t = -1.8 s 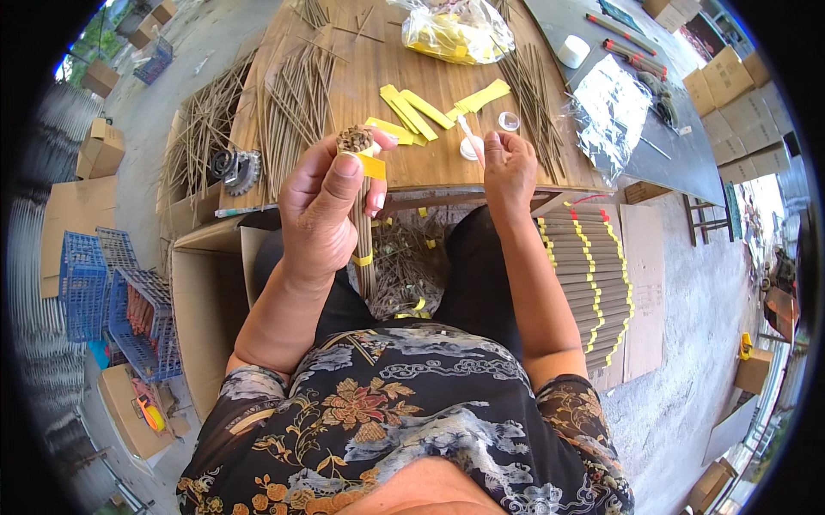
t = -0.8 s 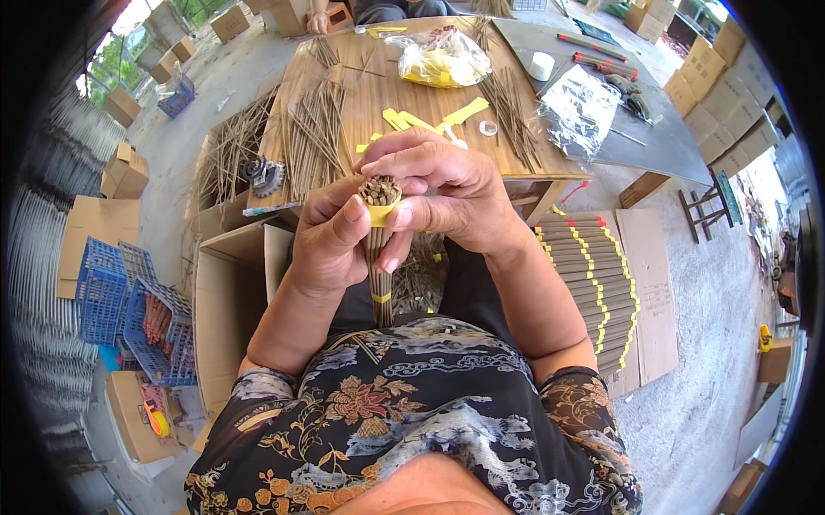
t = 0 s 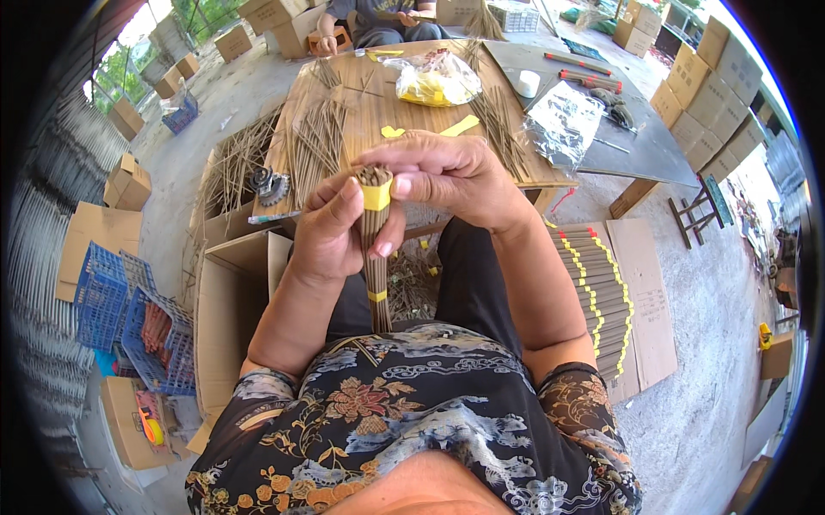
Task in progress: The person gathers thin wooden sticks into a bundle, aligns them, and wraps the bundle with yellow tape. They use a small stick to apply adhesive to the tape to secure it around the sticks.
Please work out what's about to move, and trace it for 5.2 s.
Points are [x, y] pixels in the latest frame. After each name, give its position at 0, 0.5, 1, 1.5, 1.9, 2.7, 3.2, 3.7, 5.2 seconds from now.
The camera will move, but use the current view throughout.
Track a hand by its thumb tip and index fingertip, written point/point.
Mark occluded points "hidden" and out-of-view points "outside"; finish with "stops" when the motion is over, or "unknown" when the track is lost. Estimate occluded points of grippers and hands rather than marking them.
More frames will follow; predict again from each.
bundle of thin wooden sticks: [375, 257] [392, 187] [517, 201] [508, 181] [493, 172] [497, 175] [511, 184] [445, 177] [347, 210]
yellow tape strip: [375, 194] [264, 103] [407, 182] [399, 189] [390, 183] [390, 188] [401, 192] [410, 254] [402, 269]
left hand: [343, 183]/[405, 175] [251, 109]/[274, 98] [319, 259]/[324, 261] [340, 319]/[351, 328] [339, 314]/[350, 322] [337, 319]/[346, 325] [296, 229]/[300, 218] [365, 174]/[365, 146] [304, 125]/[330, 117]
right hand: [395, 188]/[370, 154] [410, 240]/[444, 141] [563, 205]/[529, 148] [548, 157]/[518, 127] [535, 146]/[502, 111] [537, 148]/[502, 120] [562, 163]/[517, 130] [408, 177]/[411, 192] [325, 218]/[331, 215]

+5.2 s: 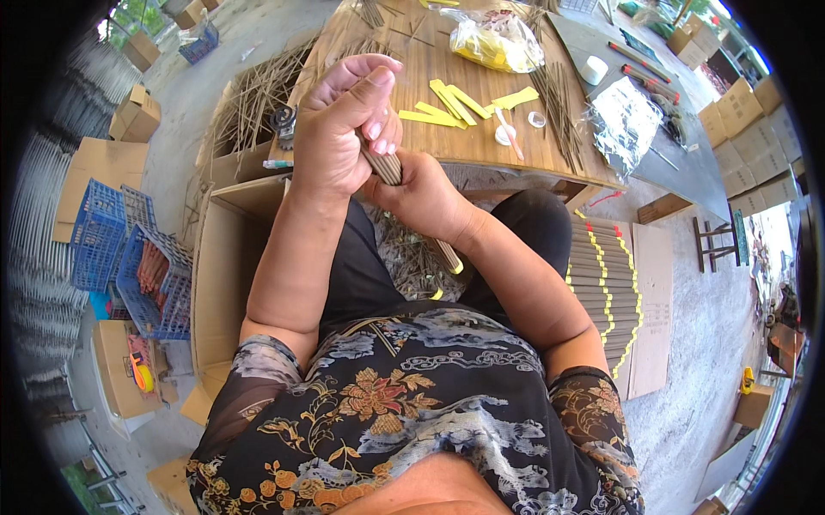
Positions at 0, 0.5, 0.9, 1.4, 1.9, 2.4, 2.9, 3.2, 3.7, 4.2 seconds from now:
bundle of thin wooden sticks: [397, 184] [388, 167] [390, 162] [406, 170] [431, 169] [419, 201] [362, 281] [360, 290] [356, 276] [317, 244]
yellow tape strip: [456, 268] hidden hidden hidden hidden hidden [286, 370] [298, 370] [284, 342] [273, 318]
left hand: [361, 67]/[397, 63] [416, 132]/[388, 106] [419, 110]/[413, 102] [434, 130]/[432, 148] [477, 140]/[447, 132] [452, 184]/[440, 152] [429, 196]/[450, 216] [412, 202]/[433, 230] [387, 208]/[402, 235] [346, 175]/[359, 200]
right hand: [364, 186]/[370, 181] [377, 177]/[382, 155] [374, 188]/[380, 161] [388, 179]/[390, 163] [380, 192]/[378, 154] [422, 181]/[448, 139] [434, 179]/[443, 188] [418, 191]/[423, 198] [397, 224]/[390, 208] [389, 139]/[386, 139]

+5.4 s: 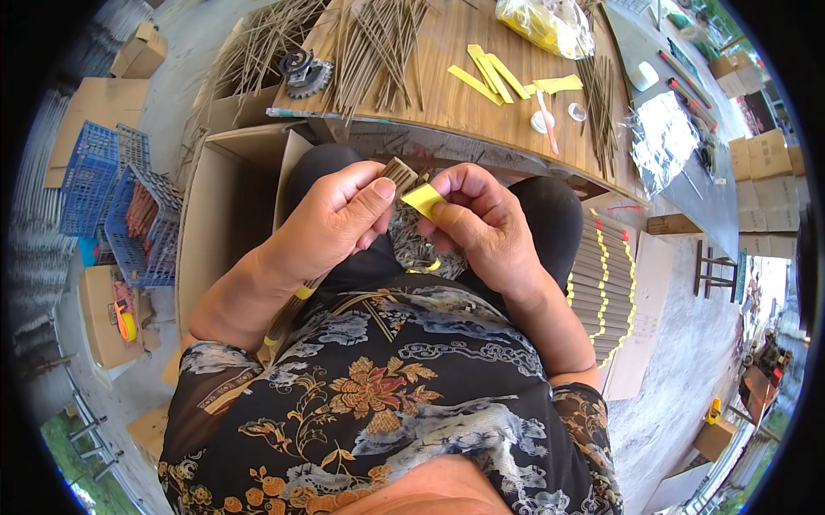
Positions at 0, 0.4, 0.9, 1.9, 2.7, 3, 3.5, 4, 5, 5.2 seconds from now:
bundle of thin wooden sticks: [330, 255] [348, 279] [365, 274] [401, 281] [421, 306] [420, 296] [420, 288] [419, 283] [429, 304] [431, 306]
yellow tape strip: [423, 200] [413, 210] [415, 210] [423, 188] [453, 239] [461, 231] [466, 251] [467, 224] [459, 239] [470, 252]
left hand: [391, 179]/[404, 195] [405, 209]/[419, 220] [400, 221]/[427, 212] [428, 242]/[438, 199] [469, 278]/[465, 194] [460, 263]/[448, 179] [459, 250]/[450, 179] [457, 246]/[435, 167] [481, 291]/[471, 192] [488, 286]/[478, 205]
right hand: [434, 202]/[426, 196] [422, 219]/[421, 229] [421, 222]/[421, 233] [445, 244]/[439, 229] [472, 296]/[462, 271] [461, 273]/[465, 238] [462, 273]/[488, 281] [463, 260]/[498, 230] [491, 298]/[477, 270] [485, 302]/[478, 275]

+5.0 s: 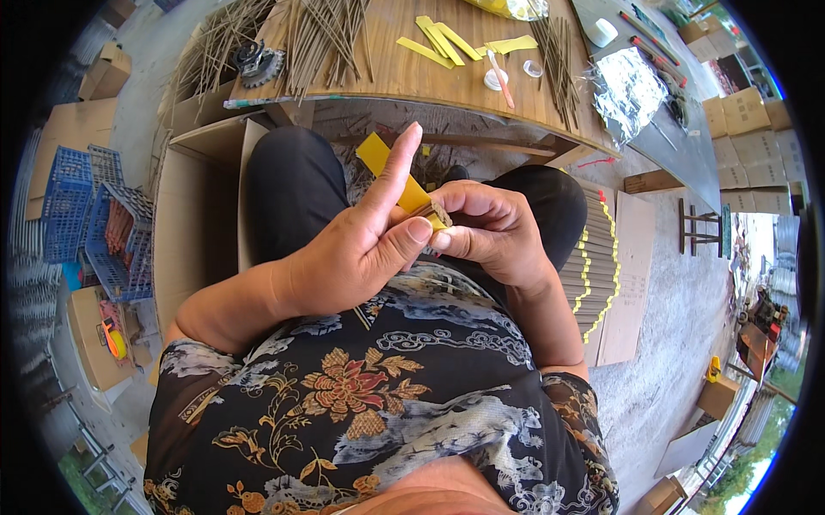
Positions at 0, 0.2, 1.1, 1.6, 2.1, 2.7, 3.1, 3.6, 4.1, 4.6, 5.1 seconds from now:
bundle of thin wooden sticks: [376, 252] [382, 257] [369, 266] [381, 266] [369, 224] [375, 236] [481, 165] [448, 122] [404, 84] [392, 95] [383, 116]
small white and pink glue stick: [500, 79] [500, 79] [500, 79] [500, 79] [500, 79] [500, 79] [500, 79] [500, 79] [492, 72] [450, 66] [401, 63]
yellow tape strip: hidden hidden hidden hidden hidden [313, 291] [341, 237] [374, 182] [401, 142] [402, 183] [398, 226]
yellow tape strip: [401, 183] [417, 198] [424, 250] [433, 269] [413, 181] [431, 191] [487, 149] [476, 87] [423, 45] [399, 21] [380, 19]
left hand: [428, 231]/[410, 135] [434, 224]/[423, 152] [416, 214]/[435, 176] [435, 225]/[461, 189] [403, 181]/[411, 168] [419, 169]/[454, 175] [522, 177]/[500, 154] [461, 66]/[483, 93] [399, 28]/[431, 43] [363, 4]/[416, 17] [337, 4]/[407, 16]
right hand: [441, 239]/[424, 213] [438, 247]/[428, 220] [442, 244]/[430, 233] [453, 265]/[436, 250] [407, 206]/[418, 202] [434, 211]/[451, 151] [482, 195]/[514, 103] [484, 99]/[491, 71] [500, 89]/[507, 103] [482, 104]/[469, 98] [426, 124]/[426, 76]

